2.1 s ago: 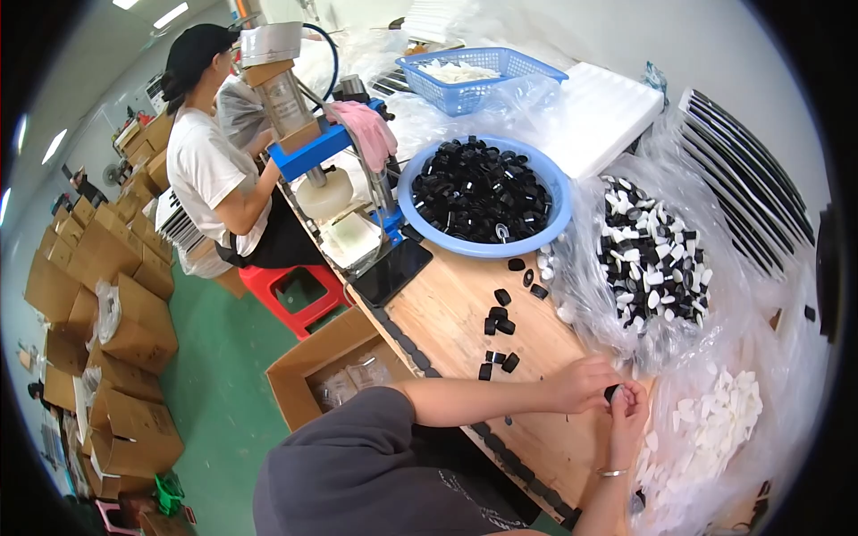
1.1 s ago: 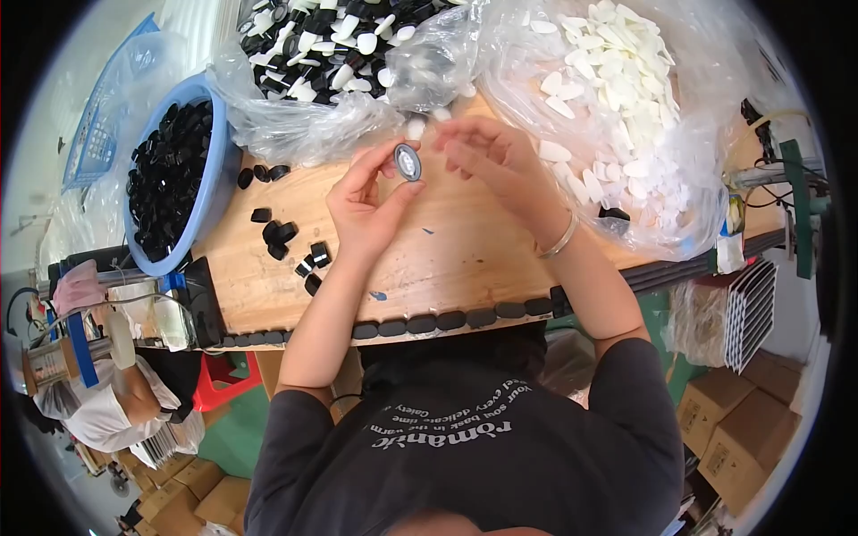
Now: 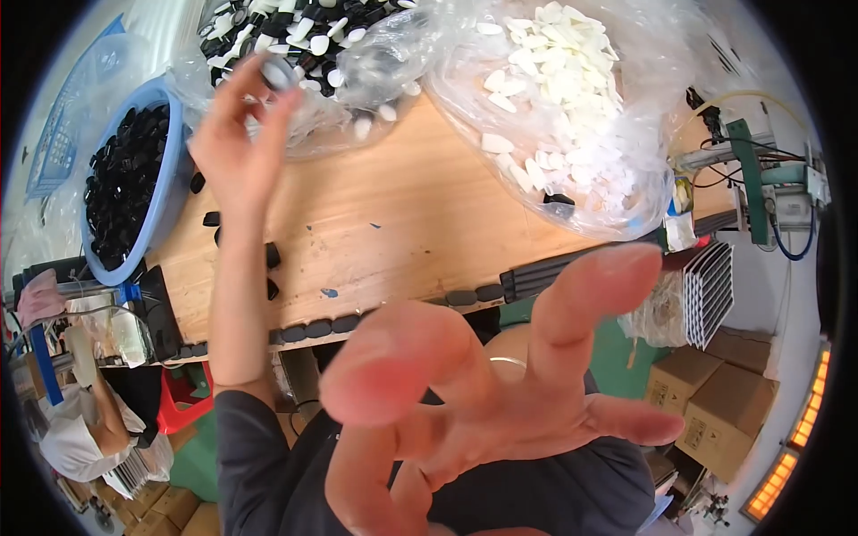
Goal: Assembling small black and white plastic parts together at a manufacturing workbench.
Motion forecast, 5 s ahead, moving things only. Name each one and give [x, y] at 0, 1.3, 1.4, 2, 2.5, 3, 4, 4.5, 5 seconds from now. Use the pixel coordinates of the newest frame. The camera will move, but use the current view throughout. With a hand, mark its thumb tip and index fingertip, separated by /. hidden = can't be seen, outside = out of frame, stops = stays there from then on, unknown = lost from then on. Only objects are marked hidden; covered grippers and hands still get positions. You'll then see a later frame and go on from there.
black oval plastic cap: hidden [298, 229] [310, 213] [346, 195] [345, 191] [354, 167] [350, 159] [344, 171] [351, 178]
white tapered plastic tip: hidden [394, 152] [374, 172] [381, 155] [356, 186] [374, 165] [340, 165] [355, 165] [360, 174]
left hand: [289, 94]/[257, 61] [298, 240]/[293, 218] [310, 226]/[306, 205] [350, 208]/[342, 186] [354, 202]/[346, 184] [341, 185]/[336, 173] [328, 179]/[327, 173] [339, 184]/[342, 182] [344, 190]/[343, 187]
right hand: [684, 418]/[607, 209] [393, 157]/[387, 141] [375, 173]/[368, 159] [383, 157]/[380, 147] [358, 191]/[354, 180] [363, 178]/[353, 167] [362, 166]/[374, 131] [359, 183]/[362, 156] [359, 193]/[360, 173]

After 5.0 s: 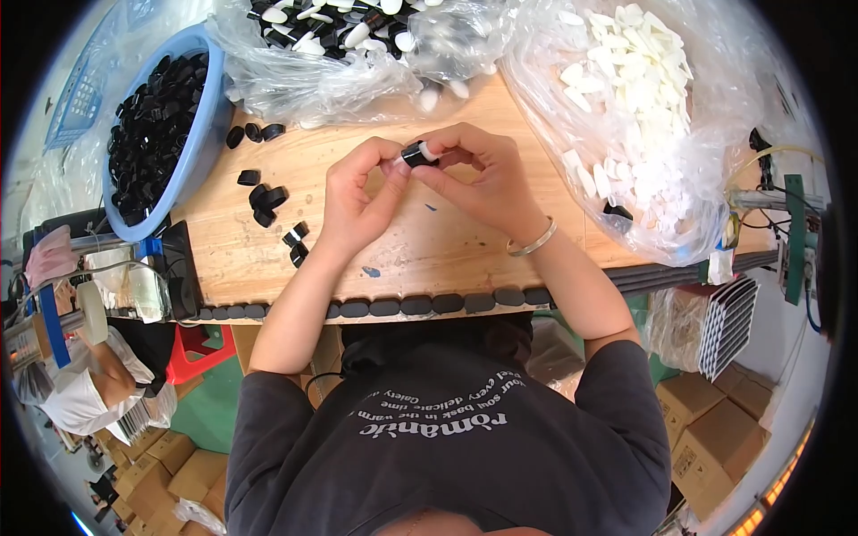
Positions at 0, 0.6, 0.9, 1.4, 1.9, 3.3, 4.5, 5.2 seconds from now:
black oval plastic cap: [416, 154] [417, 159] [425, 169] [419, 170] [425, 168] [424, 161] [403, 137] [397, 158]
white tapered plastic tip: [426, 151] [427, 157] [426, 166] [421, 168] [425, 167] [424, 161] [403, 137] [397, 158]
left hand: [405, 165]/[404, 162] [403, 173]/[402, 170] [407, 184]/[407, 175] [411, 179]/[414, 169] [412, 181]/[416, 171] [405, 168]/[408, 147] [405, 158]/[397, 121] [401, 180]/[387, 131]
right hand: [423, 172]/[427, 151] [424, 176]/[428, 159] [424, 185]/[429, 169] [422, 184]/[429, 168] [428, 186]/[433, 172] [426, 176]/[431, 162] [506, 128]/[518, 110] [638, 214]/[653, 213]

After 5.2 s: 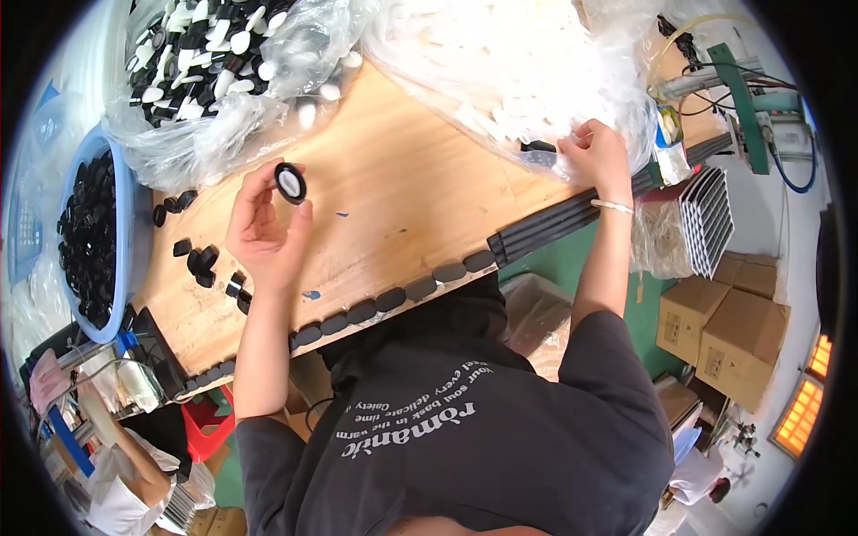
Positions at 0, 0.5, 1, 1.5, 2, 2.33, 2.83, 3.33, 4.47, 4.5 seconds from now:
black oval plastic cap: [290, 182] [300, 185] [314, 182] [304, 186] [306, 189] [297, 182] [286, 181] [288, 180] [296, 178] [297, 178]
white tapered plastic tip: [290, 182] [300, 185] [314, 182] [306, 186] hidden hidden hidden hidden hidden hidden
small translucent white insert: hidden hidden [356, 171] [308, 196] [305, 188] [296, 180] [292, 179] [287, 181] [296, 176] [297, 176]
left hand: [301, 201]/[272, 161] [314, 203]/[281, 166] [320, 198]/[296, 167] [314, 197]/[287, 172] [316, 195]/[290, 172] [314, 195]/[285, 167] [306, 193]/[267, 168] [306, 189]/[263, 164] [310, 187]/[278, 162] [310, 186]/[279, 162]
right hand: [566, 143]/[582, 137] [586, 150]/[593, 150] [382, 152]/[372, 142] [323, 193]/[318, 191] [317, 179]/[320, 174] [302, 186]/[322, 174] [304, 195]/[304, 181] [302, 182]/[283, 138] [295, 186]/[283, 159] [295, 185]/[283, 159]

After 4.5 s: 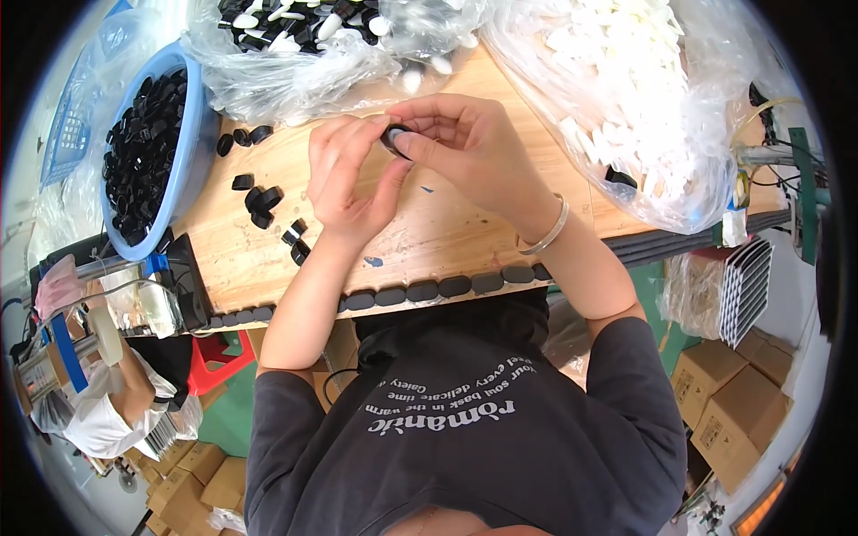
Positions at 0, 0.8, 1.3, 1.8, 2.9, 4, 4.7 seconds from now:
black oval plastic cap: [397, 141] [396, 131] [384, 123] [402, 131] [416, 153] [431, 113] [401, 30]
white tapered plastic tip: hidden hidden hidden hidden hidden [408, 123] [383, 47]
small translucent white insert: [397, 138] [388, 129] [383, 123] [400, 131] hidden hidden hidden
left hand: [405, 152]/[384, 119] [402, 147]/[383, 111] [394, 140]/[369, 102] [411, 147]/[392, 109] [421, 164]/[408, 131] [396, 132]/[404, 137] [368, 119]/[368, 125]
right hand: [395, 147]/[385, 117] [401, 134]/[392, 110] [530, 49]/[528, 44] [532, 43]/[531, 38] [419, 149]/[412, 153] [425, 113]/[420, 101] [411, 31]/[415, 10]

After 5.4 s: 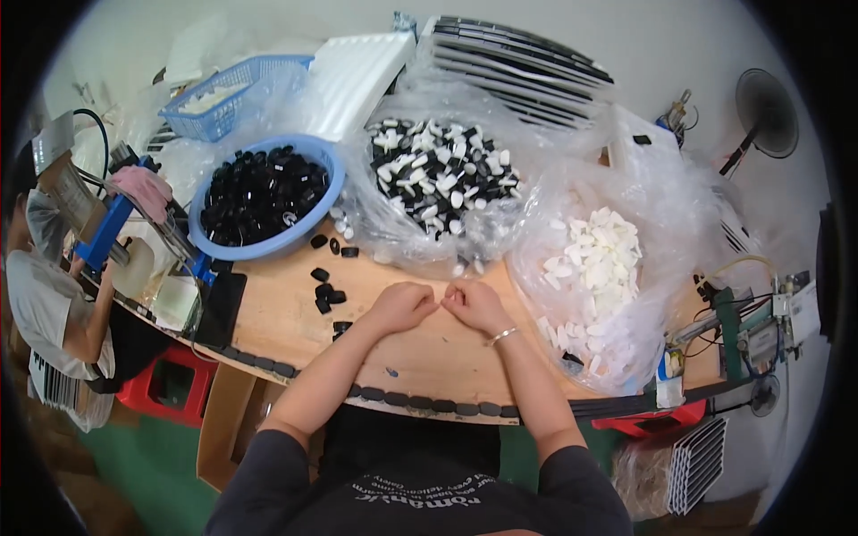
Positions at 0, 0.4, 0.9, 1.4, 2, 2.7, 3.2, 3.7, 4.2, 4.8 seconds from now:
plastic-wrapped brown box: [521, 454] [521, 454] [521, 454] [521, 454] [521, 454] [521, 454] outside outside [541, 478] [560, 478]
left hand: [436, 307]/[426, 305] [433, 293]/[431, 289] [429, 290]/[429, 287] [433, 294]/[431, 289] [419, 278]/[413, 256] [443, 425]/[453, 421] [442, 418]/[456, 407] [454, 430]/[472, 418] [447, 432]/[465, 420] [436, 385]/[434, 374]
right hand: [445, 302]/[452, 299] [433, 291]/[446, 289] [431, 285]/[443, 281] [434, 286]/[449, 285] [425, 295]/[443, 299] [494, 424]/[503, 421] outside outside outside [579, 441]/[613, 442]

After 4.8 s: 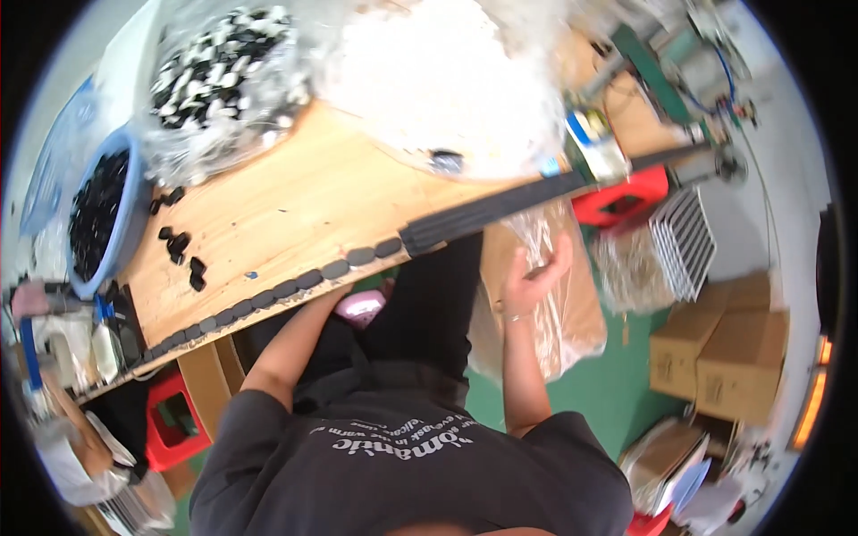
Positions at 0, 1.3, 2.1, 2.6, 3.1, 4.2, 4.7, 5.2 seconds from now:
black oval plastic cap: hidden hidden [197, 246] [296, 190] [286, 182] [274, 161] [273, 154] [273, 146]
white tapered plastic tip: hidden hidden hidden [380, 69] [284, 155] [289, 156] [289, 151] [278, 144]
left hand: [355, 261]/[351, 251] [367, 350]/[377, 333] [198, 255]/[194, 239] [293, 188]/[292, 186] [289, 191]/[281, 181] [272, 175]/[271, 156] [266, 168]/[262, 160] [258, 160]/[258, 161]
right hand: [515, 253]/[558, 241] [381, 73]/[377, 70] [394, 88]/[399, 75] [383, 83]/[384, 71] [287, 162]/[281, 153] [285, 167]/[275, 158] [278, 164]/[271, 153] [276, 153]/[283, 121]

